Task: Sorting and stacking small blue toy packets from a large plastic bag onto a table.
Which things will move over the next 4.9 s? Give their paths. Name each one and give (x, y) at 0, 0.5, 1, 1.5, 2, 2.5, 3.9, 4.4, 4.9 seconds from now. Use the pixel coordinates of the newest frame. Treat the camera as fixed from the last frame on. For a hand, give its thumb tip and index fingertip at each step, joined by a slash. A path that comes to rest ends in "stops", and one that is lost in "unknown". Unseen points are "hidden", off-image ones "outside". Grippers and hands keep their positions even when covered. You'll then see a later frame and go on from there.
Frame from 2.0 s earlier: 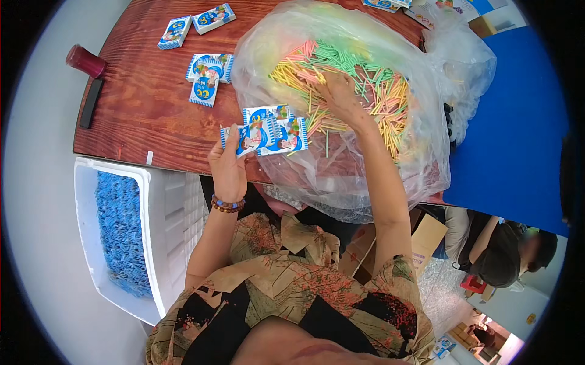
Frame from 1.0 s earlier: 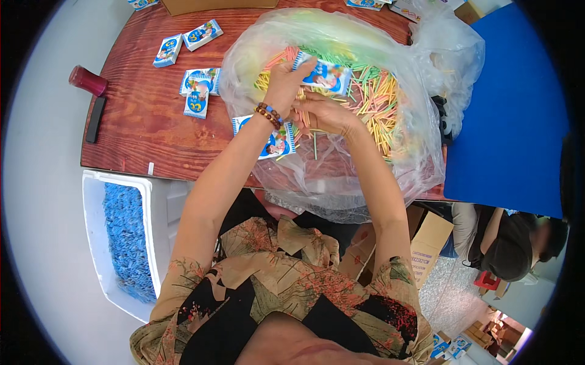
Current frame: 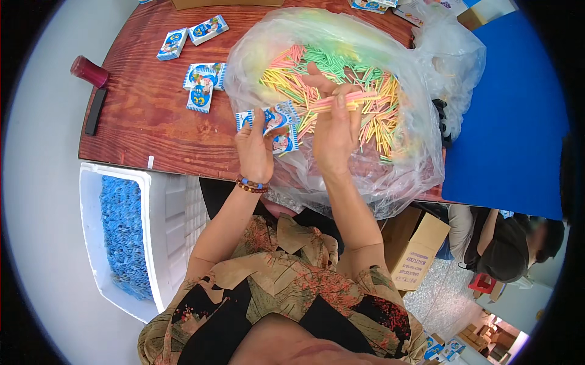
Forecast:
blue and white packet: (270, 120) (269, 123) (272, 119) (258, 102) (199, 99) stops
blue and white packet: (283, 141) (283, 141) (283, 141) (283, 141) (283, 141) (274, 138) (258, 137) (264, 130) (263, 134)
bunch of colored sticks: (346, 100) (320, 112) hidden hidden hidden hidden hidden hidden hidden
left hand: (258, 111)/(272, 114) (258, 113)/(269, 114) (267, 108)/(279, 103) (249, 105)/(255, 91) (185, 117)/(179, 112) (250, 134)/(237, 124) (239, 130)/(245, 125) (239, 127)/(249, 125) (240, 127)/(249, 130)
right hand: (340, 94)/(326, 95) (310, 107)/(299, 107) (317, 102)/(310, 75) (274, 97)/(271, 89) (207, 86)/(210, 79) (289, 117)/(293, 113) (274, 128)/(273, 129) (283, 145)/(278, 129) (316, 116)/(311, 112)

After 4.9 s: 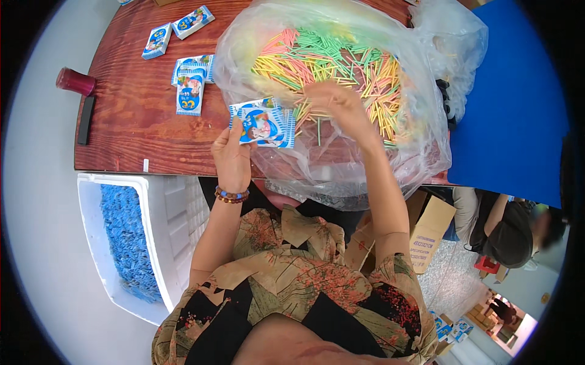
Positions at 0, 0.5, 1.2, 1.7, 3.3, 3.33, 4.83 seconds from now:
blue and white packet: (260, 126) (249, 129) (251, 129) (250, 128) (284, 43) (285, 43) (294, 73)
bunch of colored sticks: hidden hidden hidden (320, 47) (322, 60) (320, 62) hidden
left hand: (234, 121)/(245, 123) (221, 125)/(231, 125) (224, 124)/(234, 123) (223, 125)/(233, 123) (266, 44)/(289, 45) (267, 46)/(290, 46) (268, 70)/(286, 63)
right hand: (314, 103)/(308, 99) (332, 60)/(332, 55) (311, 60)/(311, 52) (316, 57)/(320, 55) (321, 51)/(312, 54) (319, 53)/(310, 54) (324, 56)/(314, 38)

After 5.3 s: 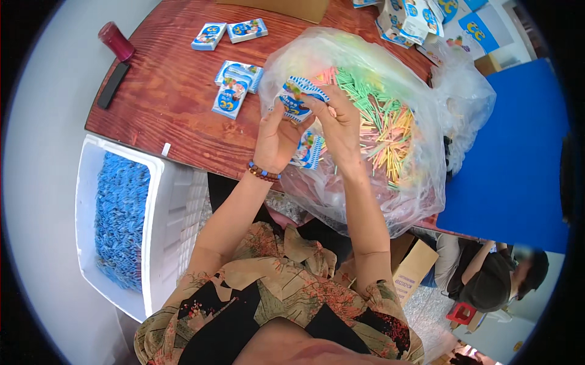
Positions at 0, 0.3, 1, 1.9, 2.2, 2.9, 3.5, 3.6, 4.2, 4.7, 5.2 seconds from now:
blue and white packet: (298, 99) (247, 102) (225, 97) (230, 100) stops
blue and white packet: (306, 150) (306, 150) (296, 145) (284, 125) (282, 137) (286, 135) (294, 140) (297, 146) (280, 143) stops
left hand: (279, 100)/(292, 89) (229, 114)/(240, 102) (234, 115)/(209, 99) (281, 122)/(281, 116) (275, 129)/(278, 126) (264, 125)/(276, 127) (273, 129)/(285, 128) (277, 130)/(289, 131) (262, 131)/(274, 135) stops
right hand: (309, 100)/(307, 88) (266, 99)/(264, 97) (312, 140)/(317, 129) (308, 126)/(306, 126) (301, 137)/(302, 139) (333, 136)/(331, 128) (304, 165)/(302, 143) (304, 166)/(300, 149) (364, 109)/(359, 97) (355, 115)/(347, 104) (354, 119)/(347, 106)

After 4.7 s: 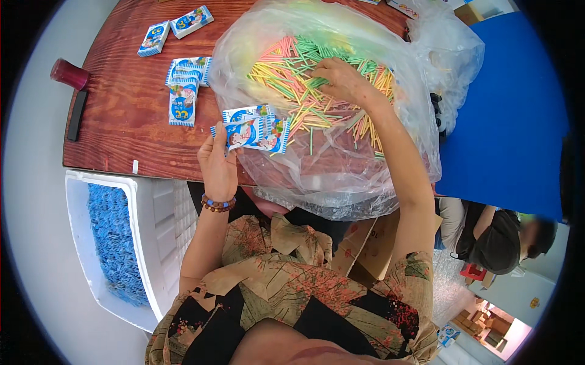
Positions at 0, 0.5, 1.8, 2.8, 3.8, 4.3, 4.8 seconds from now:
blue and white packet: (239, 134) (240, 134) (243, 134) (255, 123) (262, 94) (255, 109) (261, 112)
bunch of colored sticks: (316, 80) (317, 84) (331, 78) (311, 118) hidden hidden hidden
left hand: (217, 129)/(230, 129) (218, 130)/(229, 129) (221, 127)/(234, 127) (228, 121)/(244, 119) (236, 99)/(251, 91) (232, 113)/(245, 105) (241, 113)/(257, 104)
right hand: (325, 85)/(315, 75) (325, 90)/(315, 77) (324, 72)/(314, 74) (311, 110)/(310, 88) (344, 80)/(339, 74) (327, 95)/(327, 93) (333, 82)/(334, 83)

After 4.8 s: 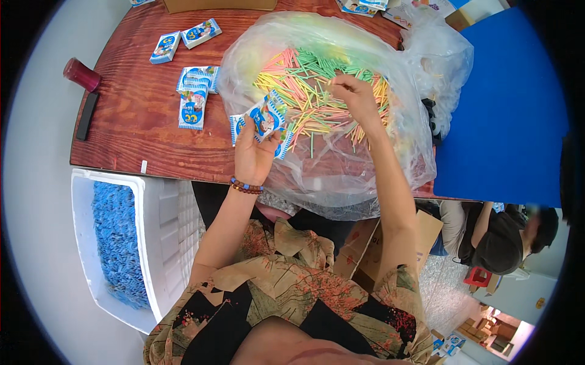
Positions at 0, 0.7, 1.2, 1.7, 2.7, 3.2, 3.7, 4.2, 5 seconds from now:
blue and white packet: (264, 116) (261, 114) (254, 108) (193, 120) (194, 112) stops
blue and white packet: (282, 143) (282, 143) (282, 143) (282, 143) (282, 143) (263, 128) (268, 136) (268, 138) (273, 134)
left hand: (246, 118)/(260, 110) (242, 116)/(255, 106) (236, 114)/(248, 100) (175, 142)/(171, 128) (206, 131)/(180, 110) (230, 130)/(213, 111) (252, 126)/(255, 122) (250, 128)/(254, 124) (245, 126)/(255, 125)
right hand: (331, 90)/(331, 90) (285, 102)/(283, 96) (272, 106)/(269, 100) (205, 103)/(205, 109) (297, 133)/(300, 126) (279, 132)/(283, 124) (279, 130)/(277, 128) (277, 130)/(275, 127) (287, 144)/(281, 131)

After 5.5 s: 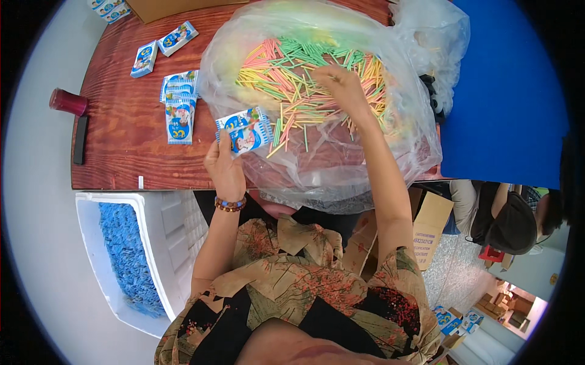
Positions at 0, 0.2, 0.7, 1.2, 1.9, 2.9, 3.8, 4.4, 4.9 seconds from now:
blue and white packet: (247, 138) (249, 152) (253, 152) (253, 148) (245, 113) (263, 76) (269, 100) (267, 93) (241, 111)
bunch of colored sticks: hidden hidden hidden (280, 68) (290, 82) (302, 89) (316, 86) hidden hidden
left hand: (223, 134)/(236, 134) (225, 146)/(237, 145) (228, 149)/(238, 146) (226, 144)/(238, 146) (221, 113)/(228, 106) (242, 80)/(256, 75) (246, 94)/(263, 87) (244, 92)/(259, 85) (222, 117)/(235, 113)
right hand: (315, 81)/(312, 78) (321, 61)/(321, 60) (274, 82)/(290, 74) (280, 75)/(288, 73) (287, 85)/(282, 90) (300, 81)/(290, 81) (305, 79)/(291, 65) (304, 64)/(283, 57) (308, 98)/(306, 95)

